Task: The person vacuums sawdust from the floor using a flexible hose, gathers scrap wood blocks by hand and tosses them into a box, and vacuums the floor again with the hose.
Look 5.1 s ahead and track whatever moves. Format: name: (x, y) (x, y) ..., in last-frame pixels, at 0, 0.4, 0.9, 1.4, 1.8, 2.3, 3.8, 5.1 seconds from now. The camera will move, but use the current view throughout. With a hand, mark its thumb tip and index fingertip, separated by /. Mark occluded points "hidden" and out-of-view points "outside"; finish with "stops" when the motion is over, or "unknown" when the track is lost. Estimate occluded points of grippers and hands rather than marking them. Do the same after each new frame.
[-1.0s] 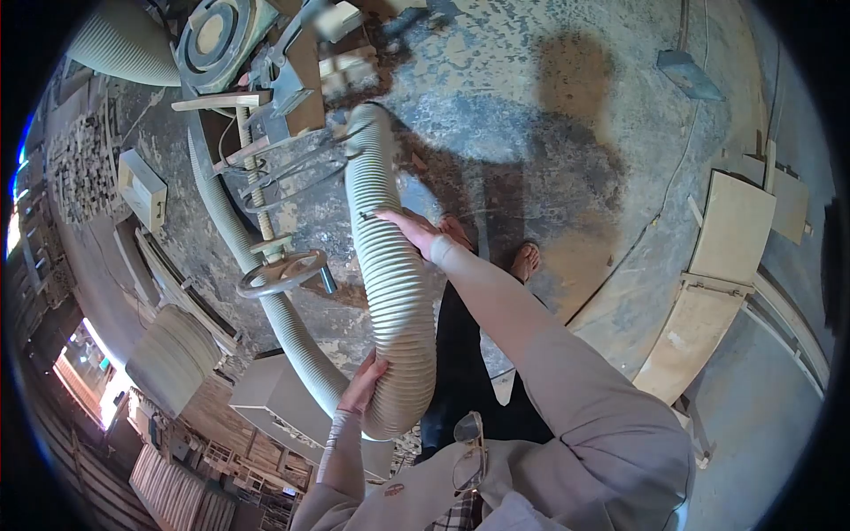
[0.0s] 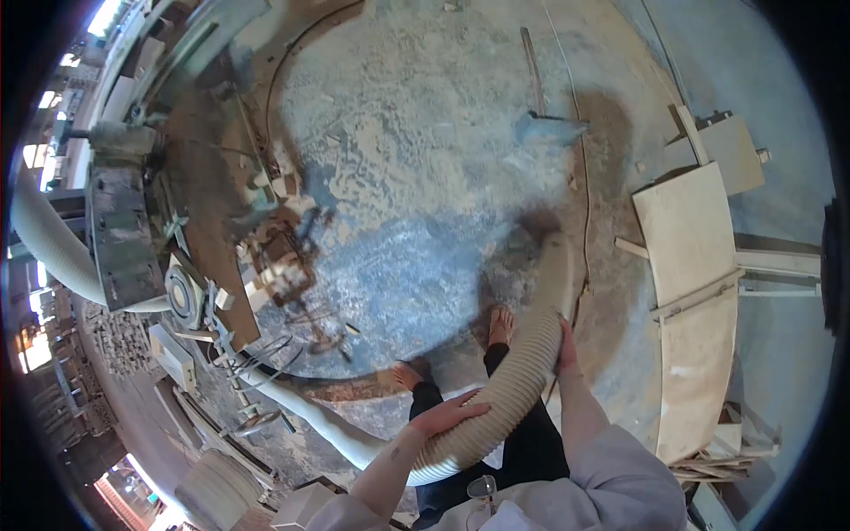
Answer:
white ribbed flexible vacuum hose: (494, 409) (480, 366) (353, 351) (357, 305) (470, 275) (377, 234) (349, 206) (448, 272)
left hand: (487, 407)/(481, 392) (470, 358)/(473, 357) (327, 382)/(347, 379) (330, 323)/(346, 319) (437, 246)/(446, 258) (347, 235)/(370, 254) (321, 213)/(345, 221) (421, 270)/(426, 274)
right hand: (564, 318)/(545, 314) (541, 270)/(522, 272) (354, 272)/(353, 278) (352, 217)/(348, 230) (518, 182)/(503, 190) (386, 152)/(384, 168) (313, 127)/(322, 144) (455, 138)/(438, 159)

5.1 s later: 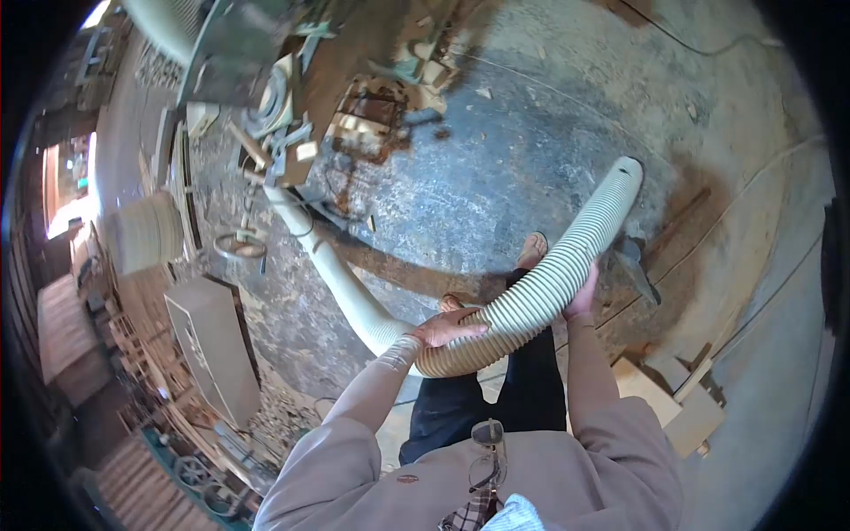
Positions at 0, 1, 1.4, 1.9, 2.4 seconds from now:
white ribbed flexible vacuum hose: (494, 332) (343, 405) (327, 414) (393, 394) (398, 402)
left hand: (487, 331)/(479, 309) (372, 442)/(341, 401) (419, 465)/(421, 460) (432, 493)/(436, 485) (380, 496)/(380, 488)
right hand: (596, 259)/(570, 247) (300, 408)/(320, 312) (231, 448)/(231, 356) (383, 427)/(427, 356) (437, 394)/(472, 352)

